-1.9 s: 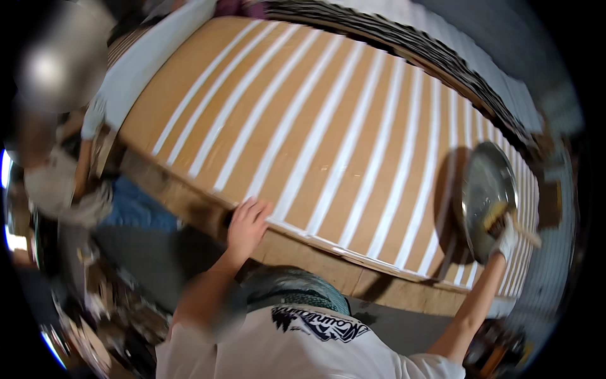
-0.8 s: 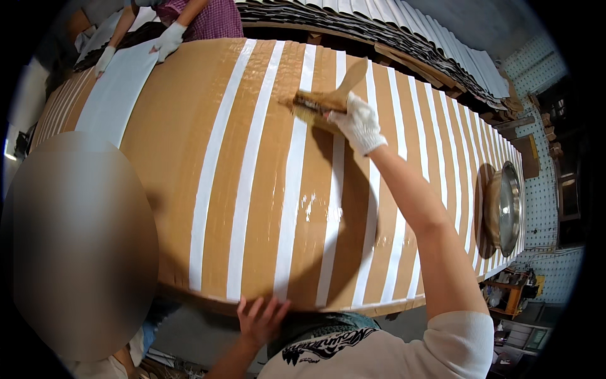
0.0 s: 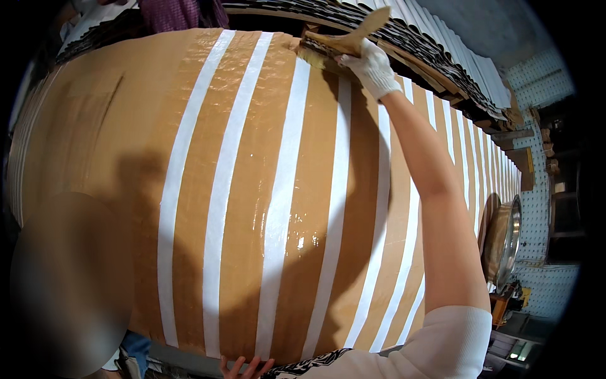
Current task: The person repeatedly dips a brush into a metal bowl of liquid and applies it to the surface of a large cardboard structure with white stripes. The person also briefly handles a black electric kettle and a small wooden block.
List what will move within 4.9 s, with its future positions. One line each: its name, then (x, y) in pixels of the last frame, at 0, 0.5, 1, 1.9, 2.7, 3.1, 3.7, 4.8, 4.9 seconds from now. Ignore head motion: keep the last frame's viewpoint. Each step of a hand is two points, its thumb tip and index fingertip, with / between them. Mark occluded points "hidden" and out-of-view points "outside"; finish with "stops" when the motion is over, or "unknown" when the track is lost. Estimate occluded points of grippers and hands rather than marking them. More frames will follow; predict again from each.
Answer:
wide wooden-handled paste brush: (329, 45) (314, 35) (247, 258) (312, 302) (298, 351) (318, 341) (332, 297) (351, 226) (349, 290)
left hand: (267, 363)/(271, 357) (260, 362)/(264, 357) (266, 355)/(274, 352) (236, 356)/(231, 345) (236, 355)/(229, 344) (272, 359)/(289, 350) (272, 360)/(286, 350) stops
right hand: (339, 55)/(345, 44) (325, 42)/(327, 31) (275, 262)/(258, 241) (321, 307)/(310, 301) (317, 354)/(313, 342) (344, 335)/(328, 327) (347, 305)/(355, 285) (366, 229)/(368, 213) (361, 294)/(365, 277)

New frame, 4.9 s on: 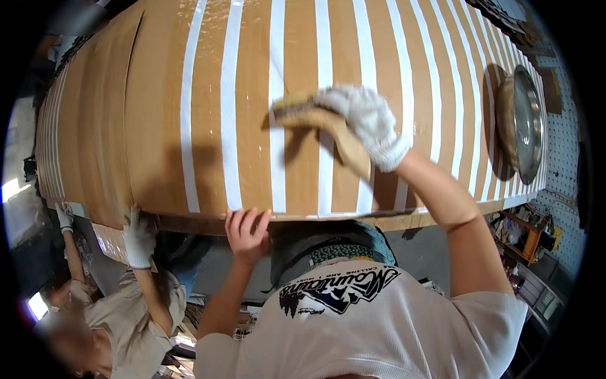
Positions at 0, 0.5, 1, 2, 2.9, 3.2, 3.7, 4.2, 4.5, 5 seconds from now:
wide wooden-handled paste brush: (308, 116) (331, 168) (326, 207) outside outside outside outside outside (267, 27) (247, 72)
left hand: (263, 228)/(268, 213) (259, 224)/(268, 204) (267, 230)/(274, 211) (272, 237)/(286, 226) (289, 235)/(291, 218) (287, 237)/(289, 223) (282, 228)/(289, 220) (283, 225)/(291, 215) (278, 225)/(287, 213) (277, 220)/(288, 208)
right hand: (324, 122)/(320, 98) (349, 184)/(342, 168) (346, 200)/(335, 188) outside outside outside outside outside (267, 26)/(282, 15) (249, 71)/(272, 41)

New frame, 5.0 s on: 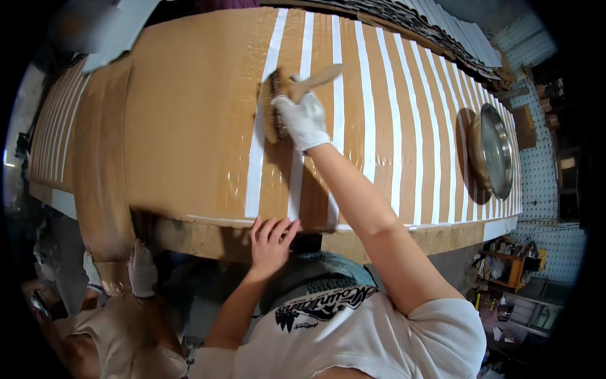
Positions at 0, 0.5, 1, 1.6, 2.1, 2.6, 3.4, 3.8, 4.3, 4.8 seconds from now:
wide wooden-handled paste brush: (281, 99) (334, 136) (372, 169) (370, 177) (414, 242) (447, 288) (479, 261) (473, 293) (485, 304) (502, 300)
left hand: (285, 237)/(298, 223) (267, 237)/(270, 219) (255, 238)/(258, 217) (260, 236)/(260, 216) (359, 266)/(371, 251) (438, 264)/(443, 259) (456, 261)/(454, 263) (477, 263)/(473, 266) (503, 269)/(500, 268) (521, 268)/(520, 267)
right hand: (285, 98)/(303, 80) (326, 139)/(327, 136) (361, 169)/(375, 156) (371, 182)/(381, 168) (424, 245)/(415, 240) (455, 293)/(452, 286) (481, 265)/(483, 263) (474, 302)/(473, 299) (484, 312)/(483, 310) (501, 311)/(499, 309)

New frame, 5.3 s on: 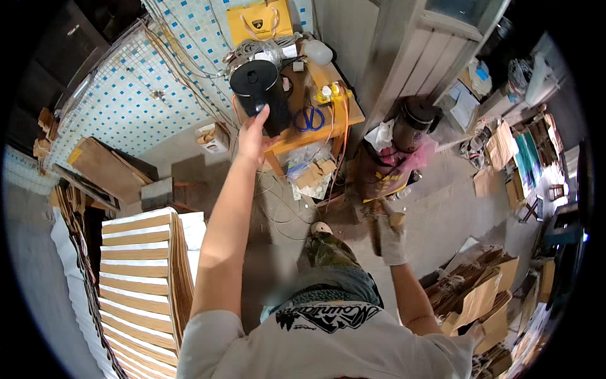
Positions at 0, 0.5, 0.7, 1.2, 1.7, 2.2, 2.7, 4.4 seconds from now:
wide wooden-handled paste brush: (379, 226) (359, 177) (349, 164) (272, 180) (239, 192) (147, 237) (162, 237) (162, 237)
black electric kettle: (261, 97) (256, 99) (237, 103) (159, 196) (147, 281) (163, 312) (169, 300) (174, 211)
round black kettle base: hidden hidden (275, 116) (275, 116) (275, 116) (275, 116) (275, 116) (326, 58)
left hand: (268, 110)/(264, 115) (267, 114)/(266, 121) (245, 125)/(245, 132) (176, 226)/(177, 226) (169, 307)/(171, 310) (186, 330)/(187, 333) (194, 325)/(197, 327) (178, 239)/(178, 243)
right hand: (380, 217)/(383, 203) (354, 168)/(351, 155) (346, 144)/(341, 135) (277, 143)/(275, 150) (217, 188)/(227, 185) (156, 231)/(158, 231) (201, 235)/(201, 231) (339, 59)/(335, 54)

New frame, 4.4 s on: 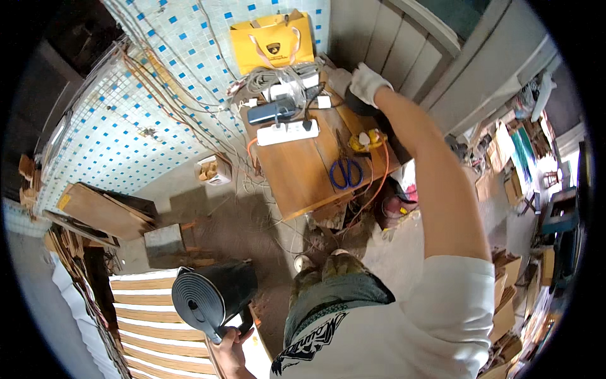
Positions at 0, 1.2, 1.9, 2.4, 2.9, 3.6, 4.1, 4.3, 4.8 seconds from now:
wide wooden-handled paste brush: (186, 297) (186, 297) (186, 297) (192, 281) (161, 260) outside outside stops
black electric kettle: (214, 297) outside outside outside outside outside outside outside hidden
round black kettle base: (361, 99) (375, 122) (375, 122) hidden hidden hidden hidden hidden hidden
left hand: (231, 330)/(230, 330) outside outside outside outside outside outside outside unknown
right hand: (372, 98)/(367, 92) (311, 269)/(298, 268) (240, 296)/(229, 285) (220, 270)/(215, 258) (177, 242)/(182, 229) outside outside outside outside

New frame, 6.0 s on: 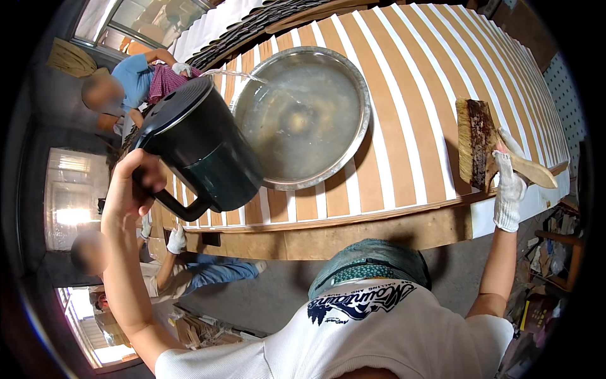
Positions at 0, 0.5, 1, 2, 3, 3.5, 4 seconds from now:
wide wooden-handled paste brush: (483, 147) (495, 151) (524, 169) (435, 27) (290, 108) (264, 128) (269, 101)
black electric kettle: (201, 147) (213, 156) (423, 135) (417, 132) (383, 145) stops
left hand: (144, 150)/(149, 166) (147, 208)/(156, 238) (386, 186)/(377, 183) (413, 171)/(394, 149) (226, 193)/(226, 193) (228, 194)/(228, 193) (229, 191)/(231, 193)
right hand: (497, 157)/(500, 144) (519, 152)/(514, 141) (547, 173)/(542, 164) outside (271, 92)/(284, 86) (256, 118)/(263, 108) (262, 93)/(267, 84)

